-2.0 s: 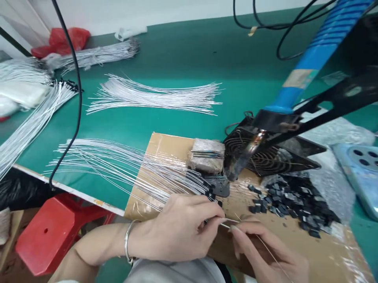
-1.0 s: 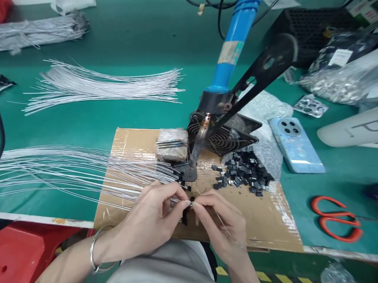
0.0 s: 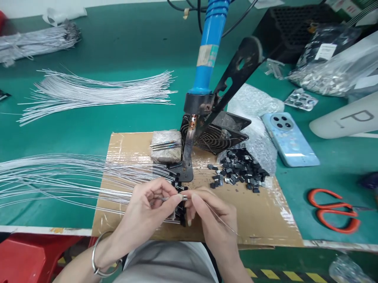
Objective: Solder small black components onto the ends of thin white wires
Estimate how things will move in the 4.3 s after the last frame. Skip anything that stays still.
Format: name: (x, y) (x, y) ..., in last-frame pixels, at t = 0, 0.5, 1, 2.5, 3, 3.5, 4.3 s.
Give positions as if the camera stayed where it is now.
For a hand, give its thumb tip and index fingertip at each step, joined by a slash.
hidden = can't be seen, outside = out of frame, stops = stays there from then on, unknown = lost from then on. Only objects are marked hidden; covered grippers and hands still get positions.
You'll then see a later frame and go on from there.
thin silver solder wire: (220, 218) (217, 214) (221, 213) (220, 211) (219, 212) (217, 212) (226, 212)
right hand: (193, 197)/(182, 194) (188, 197)/(182, 194) (190, 199)/(186, 204) (191, 197)/(186, 200) (191, 195)/(185, 198) (190, 195)/(185, 194) (190, 199)/(188, 205)

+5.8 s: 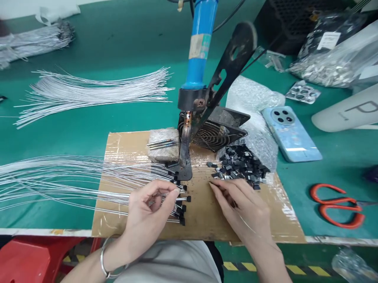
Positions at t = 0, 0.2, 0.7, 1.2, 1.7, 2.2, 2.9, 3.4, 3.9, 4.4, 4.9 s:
thin silver solder wire: (243, 221) (237, 218) (234, 213) (226, 219) (226, 220) (222, 211) (222, 217) (223, 210) (224, 209) (223, 209) (220, 209)
small bunch of thin white wires: (112, 197) (112, 197) (112, 195) (113, 194) (114, 193) (113, 195) (110, 184) (110, 178) stops
small black component: (211, 182) (210, 178) (196, 190) (184, 191) (183, 192) (183, 190) (180, 175) (180, 168) stops
left hand: (176, 191)/(178, 196) (175, 191)/(178, 196) (177, 192)/(177, 197) (180, 193)/(180, 201) (180, 192)/(180, 201) (179, 191)/(179, 199) (176, 178)/(175, 183) (174, 171)/(175, 176) stops
right hand: (214, 185)/(212, 183) (213, 183)/(212, 184) (200, 188)/(196, 186) (190, 192)/(185, 186) (189, 193)/(185, 186) (211, 193)/(194, 179) (197, 190)/(203, 202) (196, 183)/(202, 194) stops

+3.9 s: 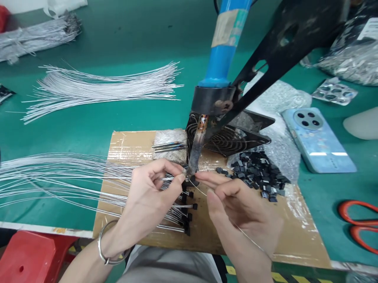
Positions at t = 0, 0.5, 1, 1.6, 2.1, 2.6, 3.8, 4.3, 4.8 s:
thin silver solder wire: (239, 229) (237, 228) (234, 227) (234, 230) (232, 230) (231, 231) stops
right hand: (205, 194)/(212, 207) (206, 194)/(213, 208) (205, 193)/(211, 207) (204, 192)/(210, 207) (203, 192)/(210, 207) (203, 193)/(207, 205) (200, 194)/(204, 204) (198, 194)/(203, 203) (197, 194)/(202, 201)

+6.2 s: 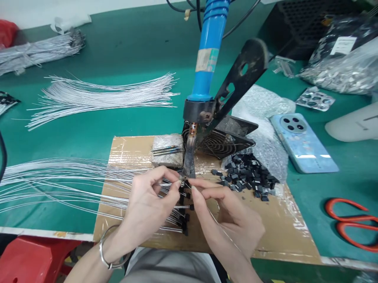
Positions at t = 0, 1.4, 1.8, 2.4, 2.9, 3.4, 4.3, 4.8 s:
thin silver solder wire: (220, 226) hidden hidden (224, 244) (225, 244) (246, 244) (225, 234) (220, 238)
small bunch of thin white wires: hidden (113, 103) (98, 96) (89, 196) (97, 211) (108, 184) (112, 202) (113, 203)
left hand: (178, 184)/(181, 189) (119, 108)/(121, 105) (96, 98)/(100, 102) (89, 194)/(88, 202) (98, 205)/(98, 216) (56, 149)/(49, 161) (175, 213)/(175, 223) (181, 213)/(182, 222)

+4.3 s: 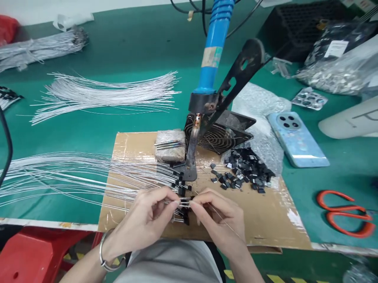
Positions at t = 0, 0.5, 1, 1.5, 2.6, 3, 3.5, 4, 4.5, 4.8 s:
thin silver solder wire: (224, 220) (220, 224) (224, 218) (224, 216) (229, 213) (223, 211) (225, 216) (225, 215) (226, 210) (226, 211)
left hand: (177, 202)/(178, 212) (183, 202)/(184, 211) (180, 197)/(180, 206) (180, 199)/(181, 208) (181, 197)/(182, 206) (178, 192)/(179, 199) (179, 197)/(182, 203) (179, 198)/(182, 204) (180, 201)/(183, 208) (180, 201)/(182, 208)
right hand: (193, 201)/(194, 214) (192, 202)/(190, 211) (201, 195)/(188, 195) (189, 200)/(185, 200) (193, 198)/(187, 196) (191, 197)/(186, 192) (191, 198)/(187, 197) (191, 199)/(187, 201) (192, 200)/(189, 207) (193, 199)/(188, 204)

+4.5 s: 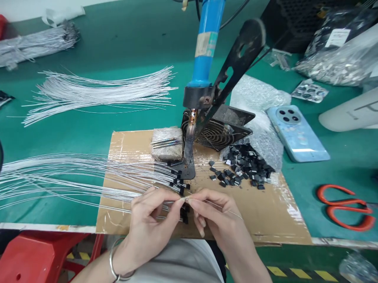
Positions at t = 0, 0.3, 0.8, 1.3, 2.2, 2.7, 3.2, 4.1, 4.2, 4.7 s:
thin silver solder wire: (224, 209) (224, 210) (228, 210) (254, 211) (249, 214) (228, 214) (228, 216) (226, 219) (225, 220) (222, 211)
small bunch of thin white wires: (115, 194) (115, 194) (116, 194) (115, 195) (115, 195) (115, 193) (116, 194) (116, 188) (116, 187) (117, 179)
small black component: hidden hidden hidden (212, 178) (205, 190) (185, 195) (185, 195) (183, 186) (183, 183) (183, 173)
left hand: (178, 201)/(181, 207) (178, 200)/(180, 208) (177, 196)/(179, 204) (178, 194)/(180, 197) (176, 191)/(177, 194) (180, 198)/(180, 203) (181, 195)/(181, 203) (180, 186)/(180, 191) (180, 184)/(180, 189) (180, 175)/(179, 179)
right hand: (190, 199)/(187, 206) (190, 199)/(186, 203) (190, 197)/(185, 200) (217, 180)/(216, 177) (206, 190)/(208, 190) (188, 192)/(188, 194) (190, 194)/(188, 195) (213, 194)/(210, 206) (207, 196)/(211, 212) (200, 186)/(205, 198)

